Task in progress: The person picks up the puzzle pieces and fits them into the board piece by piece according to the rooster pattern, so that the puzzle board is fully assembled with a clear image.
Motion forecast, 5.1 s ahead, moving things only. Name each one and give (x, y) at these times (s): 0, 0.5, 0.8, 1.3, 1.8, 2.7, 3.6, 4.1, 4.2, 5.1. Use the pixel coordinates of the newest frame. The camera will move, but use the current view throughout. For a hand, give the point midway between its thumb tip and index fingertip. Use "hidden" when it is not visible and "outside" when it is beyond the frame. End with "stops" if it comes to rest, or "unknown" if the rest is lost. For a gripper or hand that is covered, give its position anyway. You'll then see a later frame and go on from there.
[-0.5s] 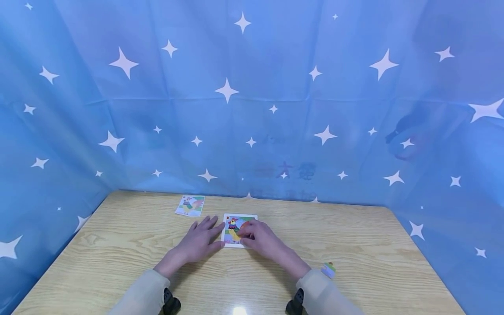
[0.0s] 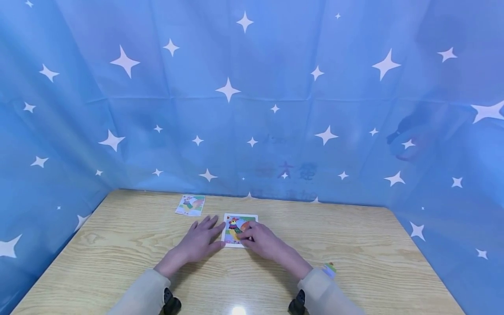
green and purple corner puzzle piece: (329, 270) (329, 270) (329, 270) (329, 270) (329, 270) (329, 268) (329, 268) (310, 261) (301, 258) (249, 238)
right hand: (245, 240) (249, 241) (262, 237) (312, 251) (331, 267) (332, 269) (335, 271) (318, 257) (308, 253) (258, 233)

